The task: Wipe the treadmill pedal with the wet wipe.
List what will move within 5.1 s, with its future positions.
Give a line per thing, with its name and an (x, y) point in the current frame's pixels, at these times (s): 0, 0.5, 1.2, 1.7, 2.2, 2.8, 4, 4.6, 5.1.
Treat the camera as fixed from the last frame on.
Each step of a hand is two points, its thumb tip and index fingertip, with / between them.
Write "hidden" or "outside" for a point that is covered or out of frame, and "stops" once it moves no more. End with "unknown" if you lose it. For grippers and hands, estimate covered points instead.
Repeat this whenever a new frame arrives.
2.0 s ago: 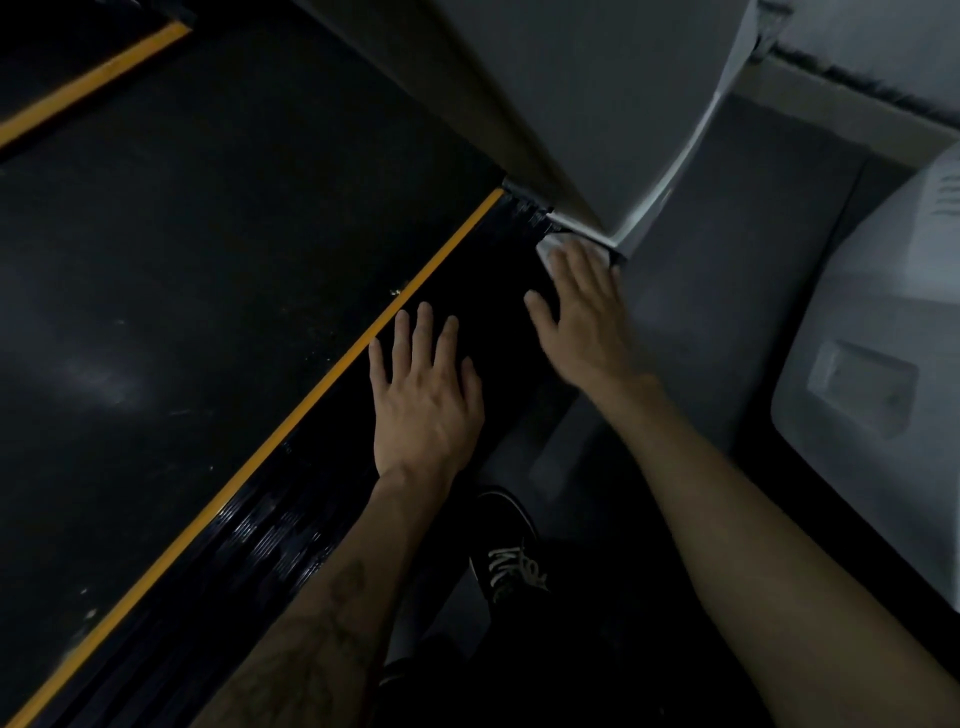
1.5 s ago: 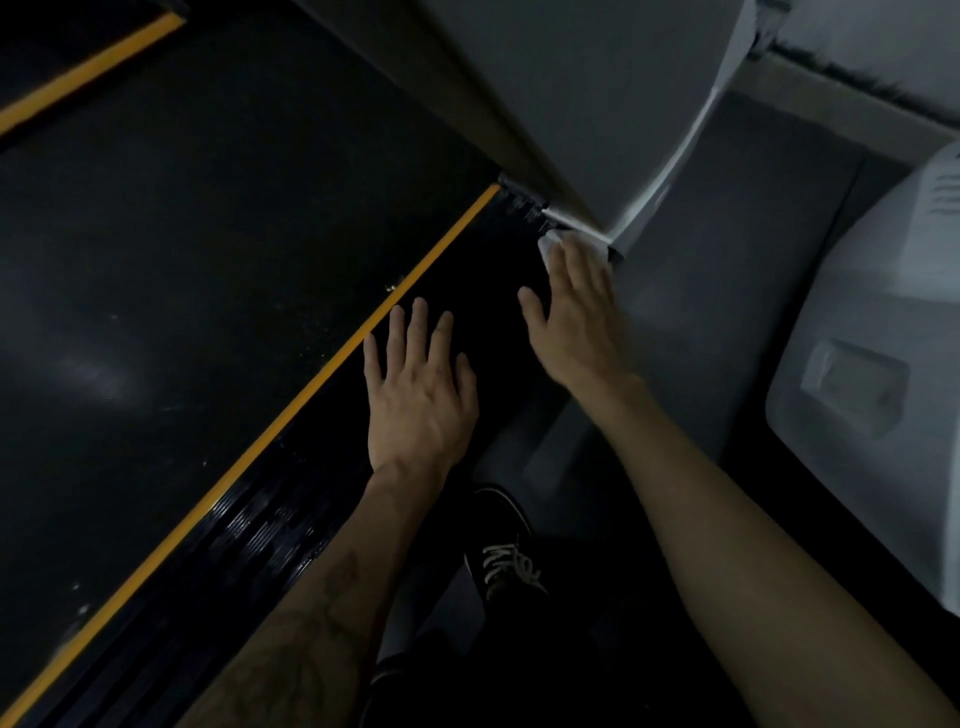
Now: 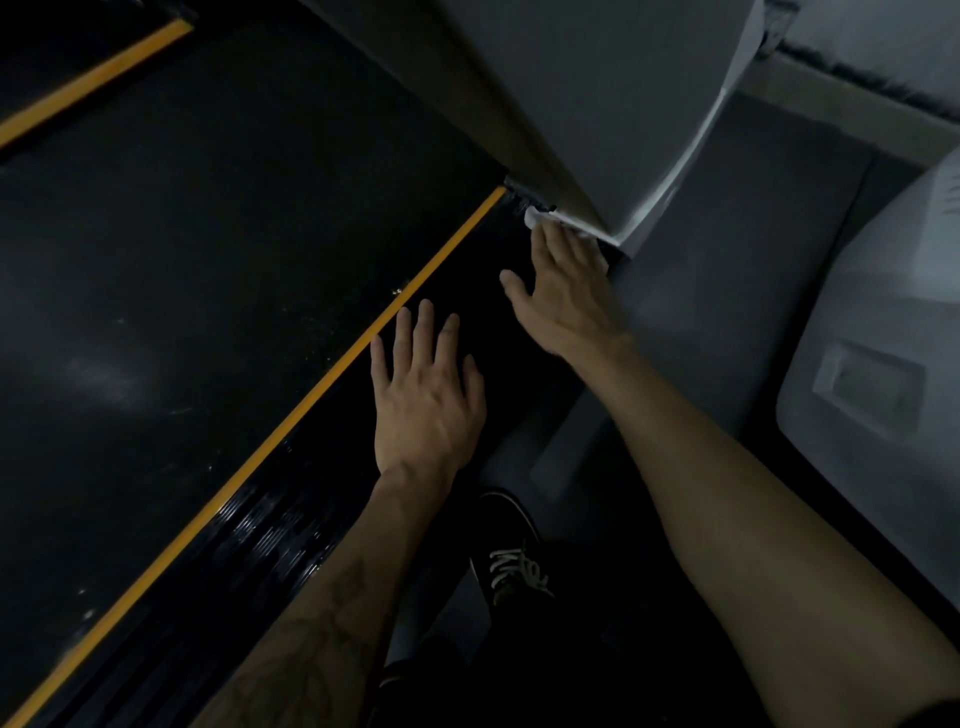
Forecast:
white wet wipe: (555, 228) (552, 245) (543, 234) (543, 240) (536, 217) (529, 228) (524, 202) (539, 232) (558, 232)
right hand: (505, 272)/(547, 221) (488, 290)/(531, 240) (479, 269)/(523, 227) (478, 269)/(529, 229) (476, 246)/(523, 206) (470, 278)/(503, 222) (460, 243)/(503, 191) (488, 282)/(514, 226) (526, 274)/(549, 228)

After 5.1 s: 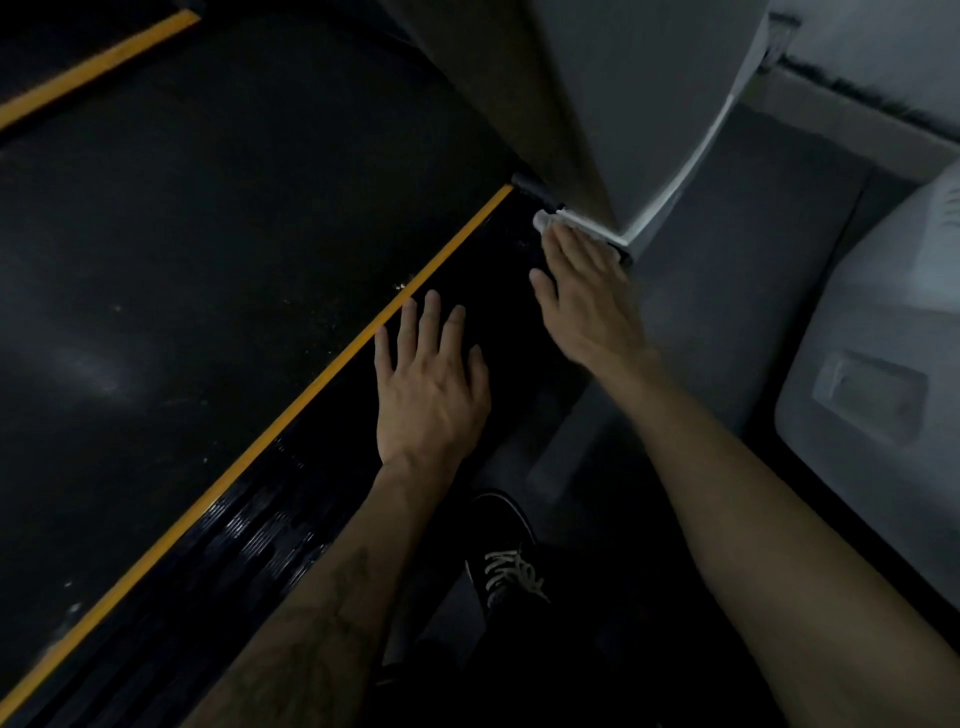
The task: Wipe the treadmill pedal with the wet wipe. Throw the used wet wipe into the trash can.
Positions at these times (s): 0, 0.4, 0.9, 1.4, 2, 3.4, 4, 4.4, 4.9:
white wet wipe: (566, 231) (580, 242) (542, 293) (262, 369) outside hidden hidden hidden hidden
left hand: (476, 345)/(452, 304) (476, 346)/(453, 305) (442, 386)/(424, 334) (152, 525)/(110, 447) outside unknown
right hand: (532, 273)/(556, 228) (557, 284)/(572, 253) (545, 332)/(527, 292) (294, 422)/(242, 369) outside unknown

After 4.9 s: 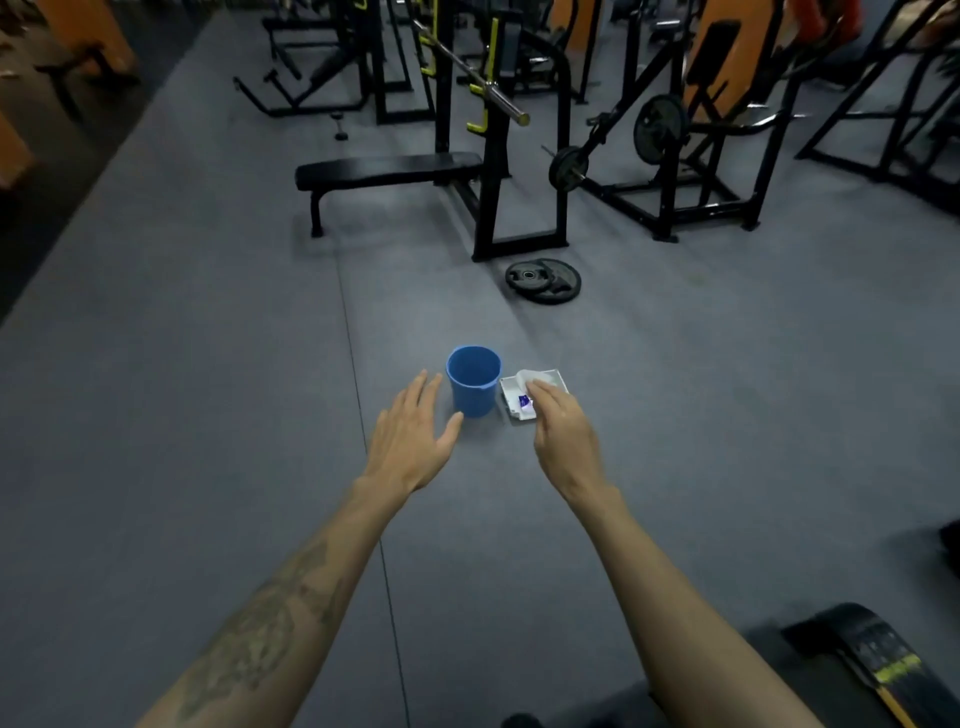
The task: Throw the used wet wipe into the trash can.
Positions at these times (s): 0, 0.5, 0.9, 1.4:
white wet wipe: (535, 381) (487, 289) (477, 262) (473, 307)
left hand: (456, 412)/(433, 372) (447, 307)/(430, 287) (448, 274)/(436, 262) (457, 310)/(453, 309)
right hand: (545, 412)/(530, 383) (492, 308)/(484, 290) (482, 271)/(474, 267) (475, 313)/(473, 310)

